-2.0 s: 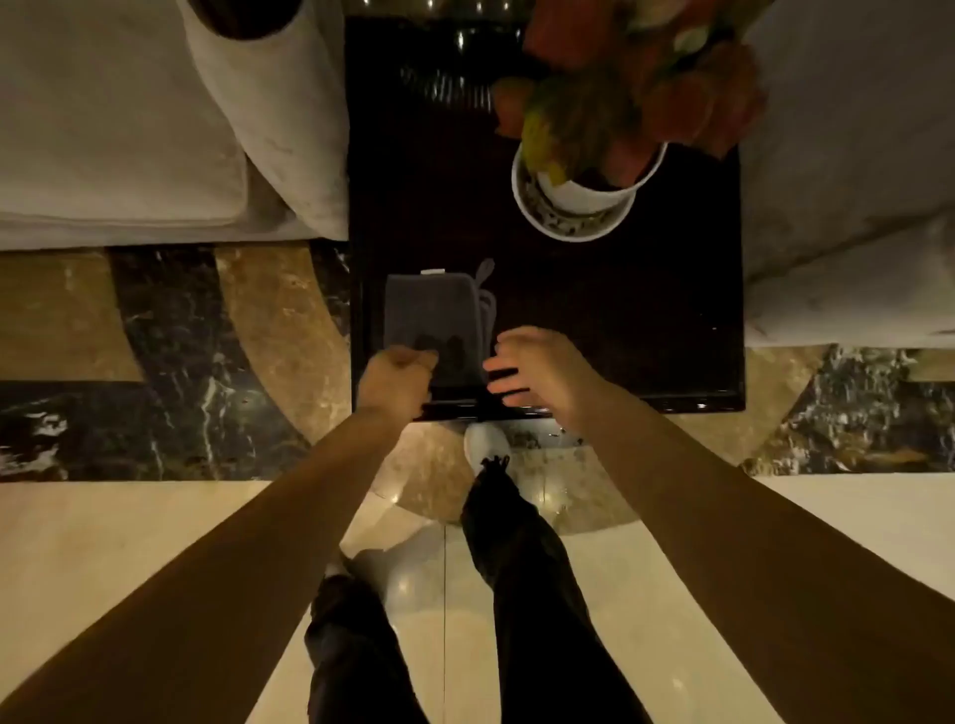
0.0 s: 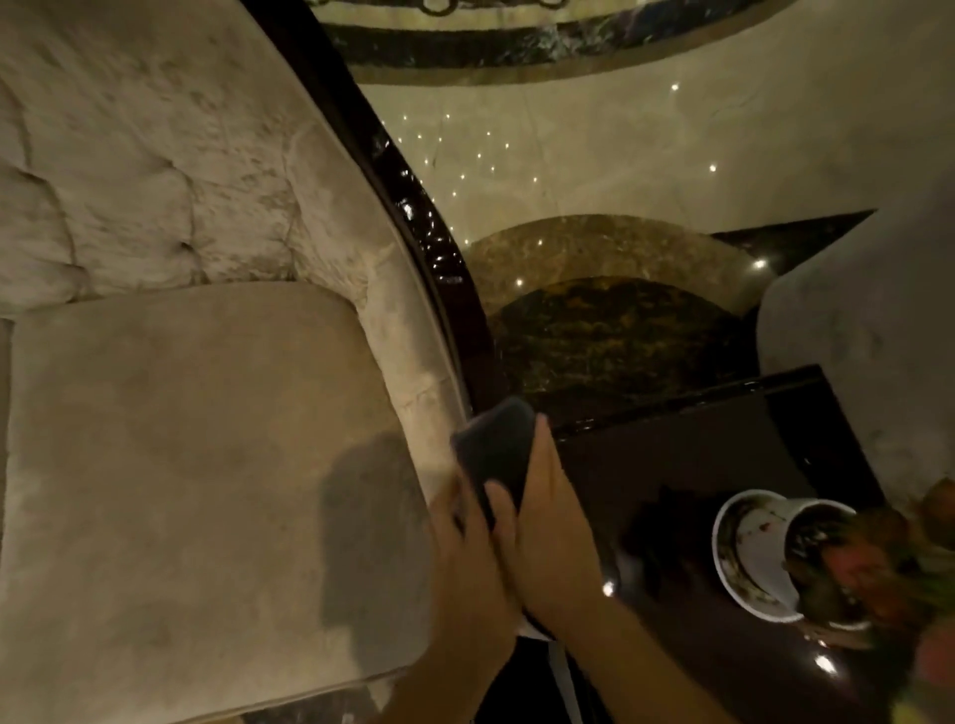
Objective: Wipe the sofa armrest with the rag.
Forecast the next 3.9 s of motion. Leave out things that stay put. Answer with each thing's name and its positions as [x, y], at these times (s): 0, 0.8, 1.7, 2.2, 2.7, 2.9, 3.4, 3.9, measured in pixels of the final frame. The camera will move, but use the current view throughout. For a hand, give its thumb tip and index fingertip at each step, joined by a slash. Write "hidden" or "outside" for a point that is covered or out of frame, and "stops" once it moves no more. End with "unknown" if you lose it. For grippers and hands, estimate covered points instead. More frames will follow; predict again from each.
dark gray rag: [500, 455] [436, 243] outside outside outside outside outside outside
left hand: [530, 530]/[478, 474] [420, 283]/[406, 187] outside unknown
right hand: [491, 477]/[541, 412] [425, 262]/[465, 238] outside outside outside outside outside outside

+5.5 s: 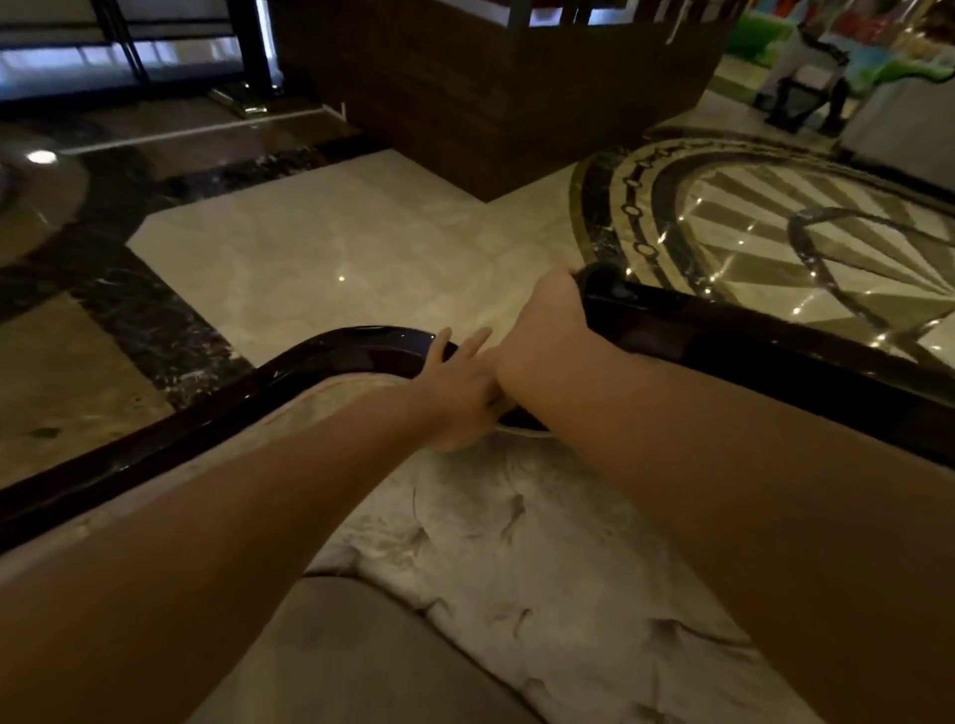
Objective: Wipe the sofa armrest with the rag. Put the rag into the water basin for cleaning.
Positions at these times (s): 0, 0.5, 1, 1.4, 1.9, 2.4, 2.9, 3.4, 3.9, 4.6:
dark gray rag: [597, 284] [325, 389] [17, 508] outside outside outside outside hidden hidden hidden

